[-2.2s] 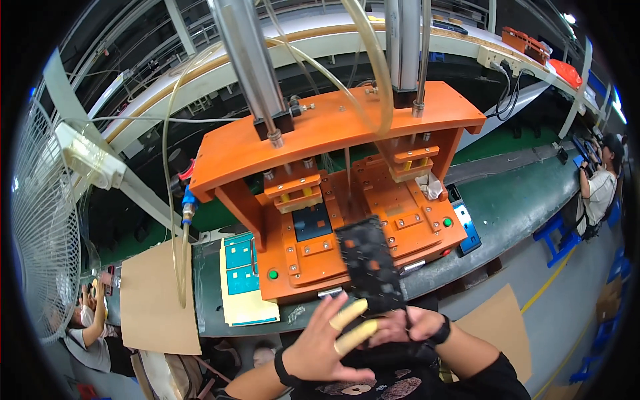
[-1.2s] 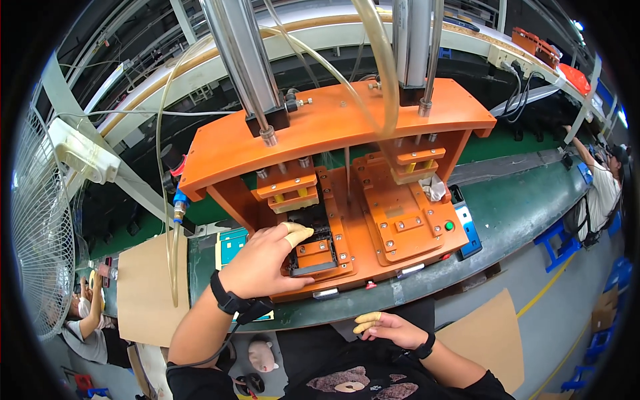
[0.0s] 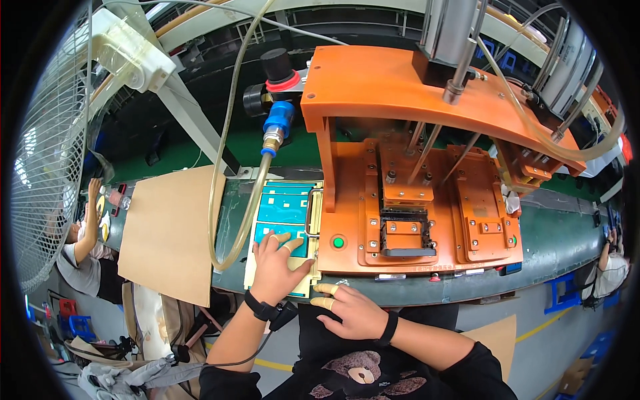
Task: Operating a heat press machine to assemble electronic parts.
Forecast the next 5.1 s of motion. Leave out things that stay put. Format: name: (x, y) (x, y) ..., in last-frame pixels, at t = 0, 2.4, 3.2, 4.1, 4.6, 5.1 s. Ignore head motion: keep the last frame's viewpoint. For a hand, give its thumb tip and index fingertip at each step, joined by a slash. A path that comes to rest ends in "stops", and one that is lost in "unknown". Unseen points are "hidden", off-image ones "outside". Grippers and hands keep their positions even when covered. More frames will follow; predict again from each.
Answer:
black plastic device frame: (405, 228) (538, 194) hidden hidden hidden hidden
black plastic device frame: hidden hidden hidden (543, 183) (527, 272) (432, 263)
blue adhesive film: (280, 239) (394, 194) (399, 187) stops
yellow backing sheet: (280, 245) (312, 253) stops
left hand: (310, 264)/(300, 242) (377, 165)/(371, 140) (359, 243)/(347, 218) (350, 248)/(333, 218) (429, 355)/(450, 323) (405, 333)/(430, 299)
right hand: (323, 320)/(317, 302) (552, 215)/(547, 209) (488, 133)/(503, 135) (528, 183)/(529, 185) (508, 320)/(498, 305) (407, 322)/(395, 304)

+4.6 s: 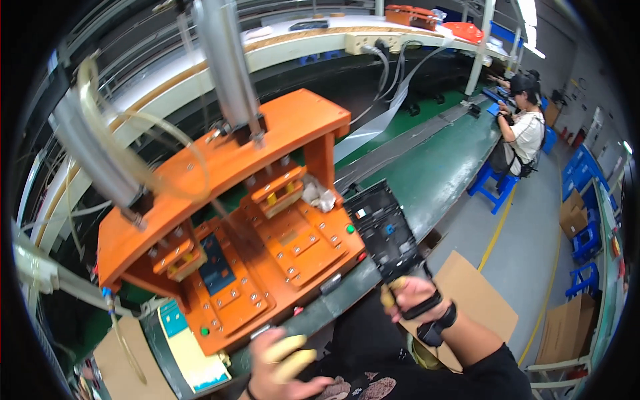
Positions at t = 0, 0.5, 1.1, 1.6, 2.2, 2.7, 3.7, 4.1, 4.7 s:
black plastic device frame: (390, 245) (274, 308) (225, 289) (227, 289) (227, 289) (227, 289) (227, 289) (227, 289) (222, 283)
blue adhesive film: (173, 320) (173, 320) (173, 320) (173, 320) (173, 320) (202, 356) (260, 372) (277, 365) (244, 360)
yellow backing sheet: (190, 350) (190, 350) (190, 350) (190, 350) (180, 349) (204, 387) (425, 358) (428, 360) hidden
left hand: (326, 377)/(306, 350) (300, 367)/(284, 338) (231, 323)/(222, 286) (223, 351)/(207, 332) (222, 370)/(214, 364) outside (225, 370)/(233, 361) (245, 365)/(245, 356) (209, 359)/(206, 354)
right hand: (404, 296)/(385, 291) (299, 357)/(284, 348) (334, 343)/(326, 340) (325, 348)/(318, 344) (281, 366)/(274, 363) (219, 373)/(215, 370) (434, 359)/(431, 366) (439, 370)/(433, 377) (254, 328)/(237, 309)

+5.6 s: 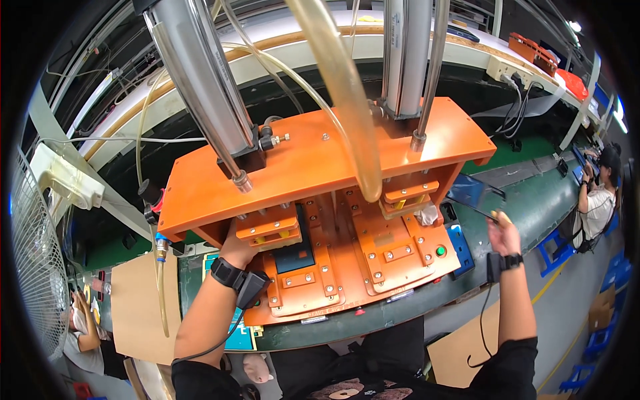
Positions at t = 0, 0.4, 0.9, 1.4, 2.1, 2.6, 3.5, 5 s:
black plastic device frame: hidden hidden hidden hidden (335, 309) (297, 271) (293, 276) (293, 276)
blue adhesive film: (293, 250) (298, 227) (293, 251) (293, 251) (293, 251) hidden hidden hidden
blue adhesive film: (238, 338) (238, 338) (238, 338) (238, 338) (238, 338) (236, 337) (234, 335) (162, 334)
left hand: (271, 232)/(264, 209) (263, 239)/(256, 223) (267, 299)/(253, 274) (253, 318)/(243, 296) (336, 370)/(334, 336) (288, 300)/(293, 261) (250, 342)/(235, 325) (145, 338)/(146, 329)
right hand: (500, 213)/(496, 211) (441, 164)/(434, 163) (429, 166)/(427, 162) (475, 176)/(475, 164) (372, 358)/(324, 330) (373, 332)/(356, 320) (310, 356)/(301, 348) (277, 354)/(278, 339)

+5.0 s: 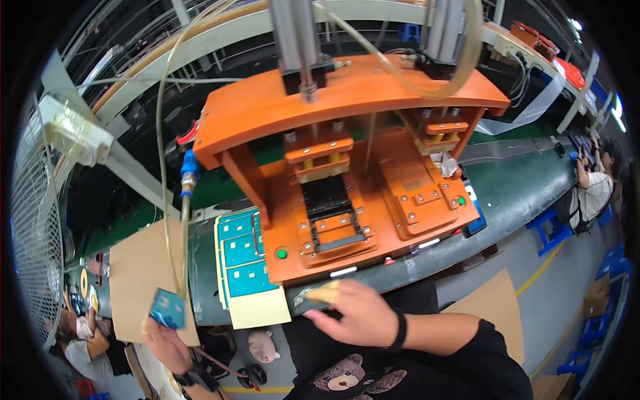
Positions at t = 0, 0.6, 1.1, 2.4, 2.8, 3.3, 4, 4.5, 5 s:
black plastic device frame: (331, 212) (340, 207) (345, 209) hidden hidden hidden hidden hidden hidden
black plastic device frame: hidden hidden hidden hidden hidden hidden (502, 175) (407, 254) (337, 221)
blue adhesive film: (168, 309) (214, 305) (259, 347) (320, 193) (331, 209) (329, 194) (329, 194) (329, 194) hidden
left hand: (149, 315)/(149, 305) (196, 331)/(199, 327) (226, 360)/(228, 355) (261, 167)/(261, 156) (283, 174)/(275, 160) (311, 188)/(300, 172) (309, 236)/(305, 209) (398, 342)/(410, 302) (322, 275)/(330, 227)
right hand: (307, 315)/(307, 298) (368, 238)/(358, 229) (381, 233)/(374, 224) (448, 132)/(449, 139) (427, 123)/(423, 128) (433, 136)/(434, 138) (514, 206)/(513, 207) (405, 317)/(386, 294) (369, 301)/(357, 293)

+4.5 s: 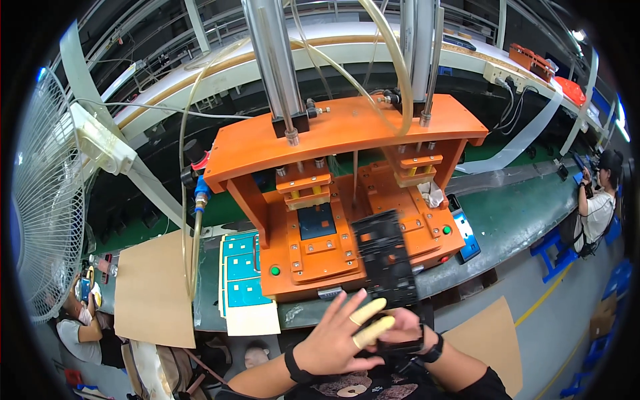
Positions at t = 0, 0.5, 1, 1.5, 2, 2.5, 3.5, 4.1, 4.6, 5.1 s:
black plastic device frame: (387, 278) (320, 245) (320, 239) (319, 242) (319, 242) (319, 242) (319, 242) (321, 233) (466, 263) hidden
blue adhesive film: (247, 292) (247, 292) (247, 292) (247, 292) (247, 292) (237, 304) (176, 294) (280, 320) (307, 253) (303, 235)
yellow backing sheet: (248, 294) (248, 294) (248, 294) (248, 294) (248, 294) (239, 306) (248, 280) stops
left hand: (374, 359)/(385, 322) (307, 292)/(315, 250) (308, 276)/(316, 234) (288, 311)/(276, 275) (285, 335)/(266, 300) (271, 348)/(266, 334) (155, 302)/(158, 295) (251, 304)/(250, 301) (284, 222)/(285, 209) (279, 209)/(279, 194)
right hand: (383, 337)/(368, 315) (353, 321)/(344, 314) (382, 334)/(378, 327) (370, 336)/(367, 329) (322, 340)/(315, 333) (273, 328)/(269, 324) (272, 323)/(269, 309) (333, 272)/(323, 255) (517, 246)/(513, 241) (473, 164)/(469, 161)

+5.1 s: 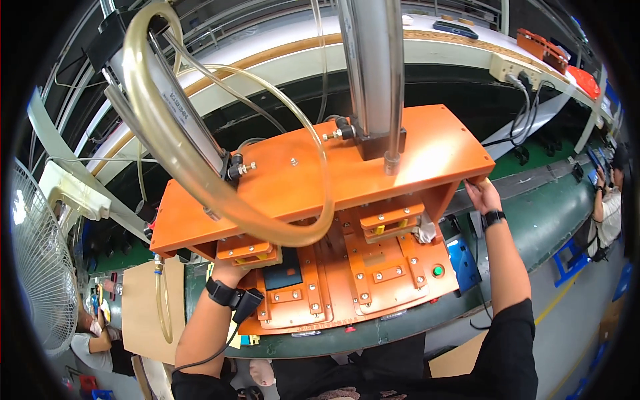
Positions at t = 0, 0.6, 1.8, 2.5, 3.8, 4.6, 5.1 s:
black plastic device frame: hidden hidden hidden hidden (297, 306) (286, 292) (286, 292)
blue adhesive film: (283, 268) (289, 273) (280, 255) (280, 255) hidden hidden hidden
left hand: (257, 242)/(257, 225) (265, 262)/(267, 249) (232, 330)/(226, 312) (231, 330)/(225, 314) (294, 356)/(297, 319) (252, 329)/(239, 298) (247, 351)/(237, 328)
right hand: (482, 173)/(477, 170) (446, 158)/(436, 156) (376, 165)/(376, 165) (412, 173)/(410, 170) (317, 358)/(305, 349) (354, 366)/(351, 358) (323, 372)/(319, 364)

